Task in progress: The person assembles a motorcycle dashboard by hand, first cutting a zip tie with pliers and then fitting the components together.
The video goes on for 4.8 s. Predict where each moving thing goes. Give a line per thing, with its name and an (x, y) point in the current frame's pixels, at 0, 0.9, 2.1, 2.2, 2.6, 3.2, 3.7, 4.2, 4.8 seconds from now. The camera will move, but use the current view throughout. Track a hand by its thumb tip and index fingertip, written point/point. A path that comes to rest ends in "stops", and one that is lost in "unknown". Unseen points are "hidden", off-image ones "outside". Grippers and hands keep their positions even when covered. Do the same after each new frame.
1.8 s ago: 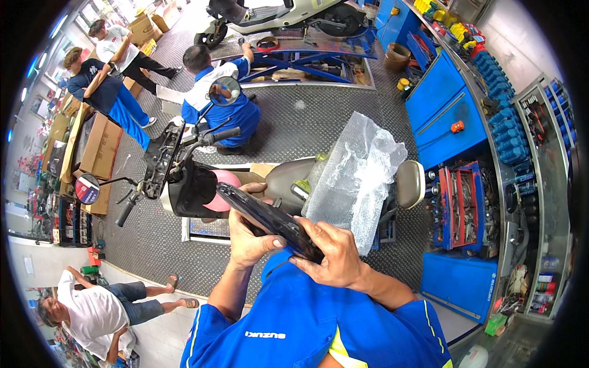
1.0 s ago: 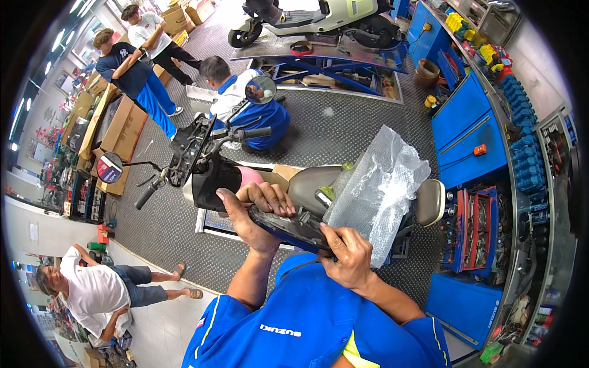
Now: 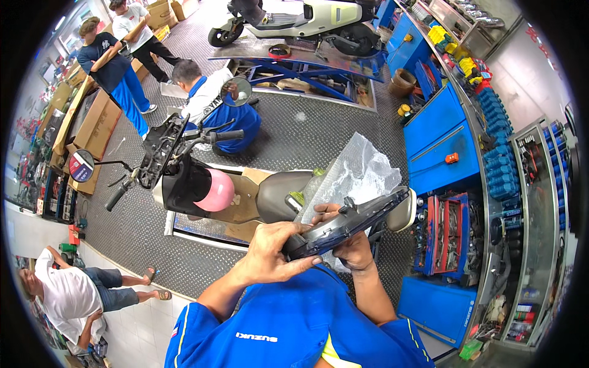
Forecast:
black motorcycle dashboard panel: (348, 223) (359, 240) (356, 248) (356, 246) (341, 225) (347, 229) (341, 220) (340, 223) (367, 231)
left hand: (317, 261)/(309, 229) (338, 278)/(312, 266) (333, 279)/(310, 267) (332, 276)/(309, 263) (335, 239)/(309, 234) (329, 272)/(306, 249) (327, 258)/(307, 250) (319, 248)/(311, 245) (312, 278)/(286, 272)
right hand: (336, 253)/(326, 213) (394, 224)/(346, 225) (430, 218)/(384, 234) (429, 218)/(380, 226) (359, 217)/(342, 201) (387, 202)/(361, 192) (354, 213)/(344, 198) (347, 230)/(341, 212) (384, 241)/(373, 208)

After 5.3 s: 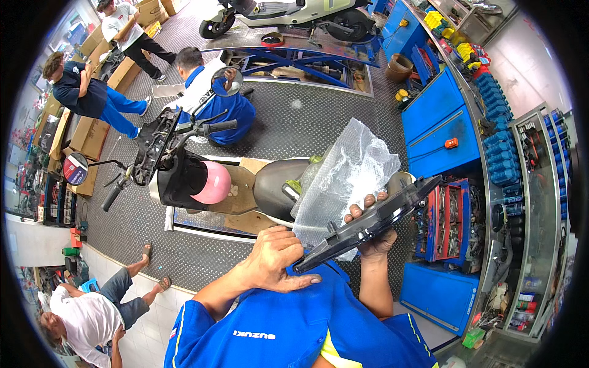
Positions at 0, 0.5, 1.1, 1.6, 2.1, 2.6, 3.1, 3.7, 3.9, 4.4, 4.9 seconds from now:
black motorcycle dashboard panel: (370, 224) (357, 216) (346, 203) (330, 200) (330, 202) (332, 202) (336, 201) (334, 195) (333, 194) (332, 194) (332, 200)
left hand: (317, 276)/(287, 262) (318, 256)/(296, 253) (284, 209)/(292, 227) (286, 195)/(294, 211) (296, 196)/(302, 203) (298, 201)/(310, 221) (305, 208)/(313, 225) (301, 235)/(308, 190) (304, 238)/(307, 193) (308, 240)/(306, 198) (314, 244)/(308, 210)
right hand: (389, 236)/(381, 195) (382, 220)/(362, 197) (371, 205)/(355, 192) (345, 198)/(333, 198) (344, 197)/(330, 198) (335, 199)/(325, 202) (334, 198)/(328, 200) (318, 215)/(311, 212) (319, 224)/(316, 210) (318, 225)/(317, 208) (318, 230)/(331, 196)

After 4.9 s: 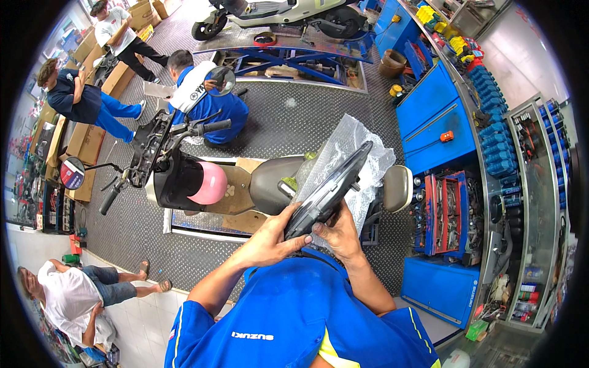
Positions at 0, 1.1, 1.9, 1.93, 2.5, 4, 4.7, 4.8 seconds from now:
black motorcycle dashboard panel: (327, 194) (324, 221) (323, 227) (323, 227) (328, 227) (325, 219) stops
left hand: (310, 239)/(303, 205) (297, 251)/(310, 238) (306, 272)/(303, 244) (309, 277)/(301, 245) (314, 274)/(289, 263) (324, 233)/(288, 225) (327, 234)/(293, 230) (332, 233)/(298, 228)
right hand: (313, 225)/(326, 191) (325, 245)/(329, 196) (320, 257)/(326, 205) (319, 258)/(327, 205) (319, 257)/(329, 211) (300, 266)/(320, 216) (305, 264)/(309, 220) (309, 260)/(311, 222)

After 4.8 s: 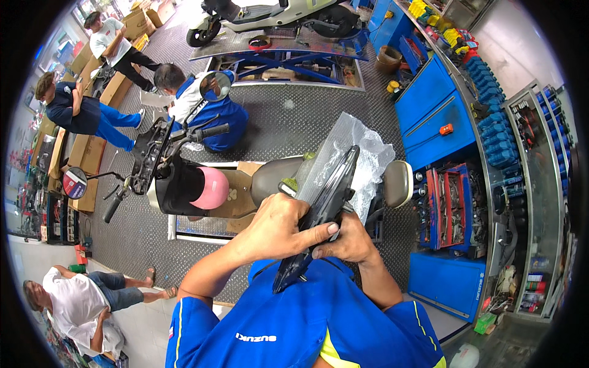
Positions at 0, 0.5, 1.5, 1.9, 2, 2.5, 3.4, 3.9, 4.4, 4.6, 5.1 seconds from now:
black motorcycle dashboard panel: (322, 215) (320, 215) (314, 213) (300, 209) (294, 209) (283, 204) (276, 208) (272, 208) (266, 210) (267, 211) (270, 202)
left hand: (330, 230)/(296, 227) (336, 194)/(302, 202) (326, 194)/(320, 166) (309, 187)/(297, 159) (302, 191)/(291, 162) (280, 224)/(277, 159) (274, 228)/(262, 162) (272, 229)/(253, 165) (268, 233)/(244, 170) (269, 233)/(245, 171) (273, 221)/(263, 168)
right hand: (309, 258)/(309, 220) (304, 250)/(307, 210) (332, 242)/(300, 210) (315, 231)/(291, 195) (309, 229)/(293, 192) (291, 245)/(284, 187) (283, 251)/(281, 192) (270, 250)/(279, 205) (268, 241)/(286, 226) (267, 239)/(285, 226) (267, 232)/(285, 215)

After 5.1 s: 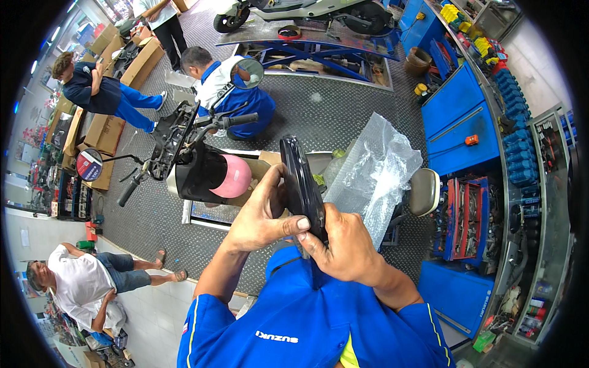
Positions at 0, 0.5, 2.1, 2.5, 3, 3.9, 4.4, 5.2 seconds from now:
black motorcycle dashboard panel: (306, 204) (299, 213) (298, 206) (296, 207) (296, 210) (291, 207) (268, 212) (304, 258)
left hand: (311, 227)/(300, 167) (311, 234)/(301, 177) (296, 223)/(282, 159) (296, 222)/(286, 165) (295, 224)/(284, 168) (296, 221)/(281, 168) (242, 192)/(240, 175) (219, 219)/(212, 187)
right hand: (299, 235)/(319, 219) (298, 241)/(317, 223) (294, 239)/(317, 219) (294, 241)/(316, 220) (293, 242)/(316, 223) (289, 231)/(309, 218) (299, 257)/(311, 212) (347, 269)/(338, 238)

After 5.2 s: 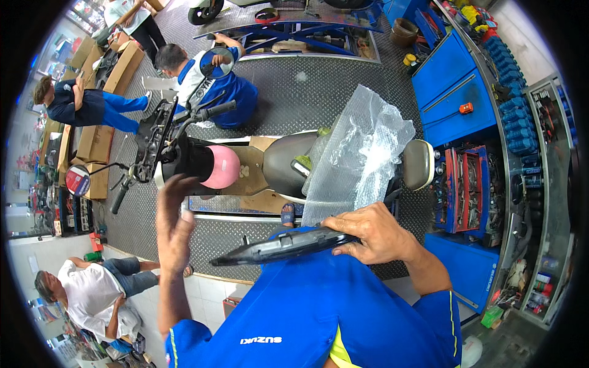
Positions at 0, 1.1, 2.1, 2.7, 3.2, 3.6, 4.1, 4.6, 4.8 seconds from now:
black motorcycle dashboard panel: (287, 246) (286, 277) (292, 281) (306, 269) (295, 263) (304, 267) (303, 264) stops
left hand: (193, 216)/(187, 184) (308, 273)/(315, 258) (303, 283)/(316, 270) (301, 279)/(312, 267) (302, 274)/(303, 246) (302, 285)/(309, 269) (308, 286)/(306, 262) (303, 278)/(307, 258) (307, 278)/(313, 251)
right hand: (335, 254)/(322, 222) (321, 275)/(321, 256) (317, 286)/(324, 267) (314, 283)/(324, 262) (312, 282)/(326, 262) (316, 289)/(328, 266) (318, 289)/(328, 265) (309, 284)/(327, 266) (311, 285)/(329, 267)

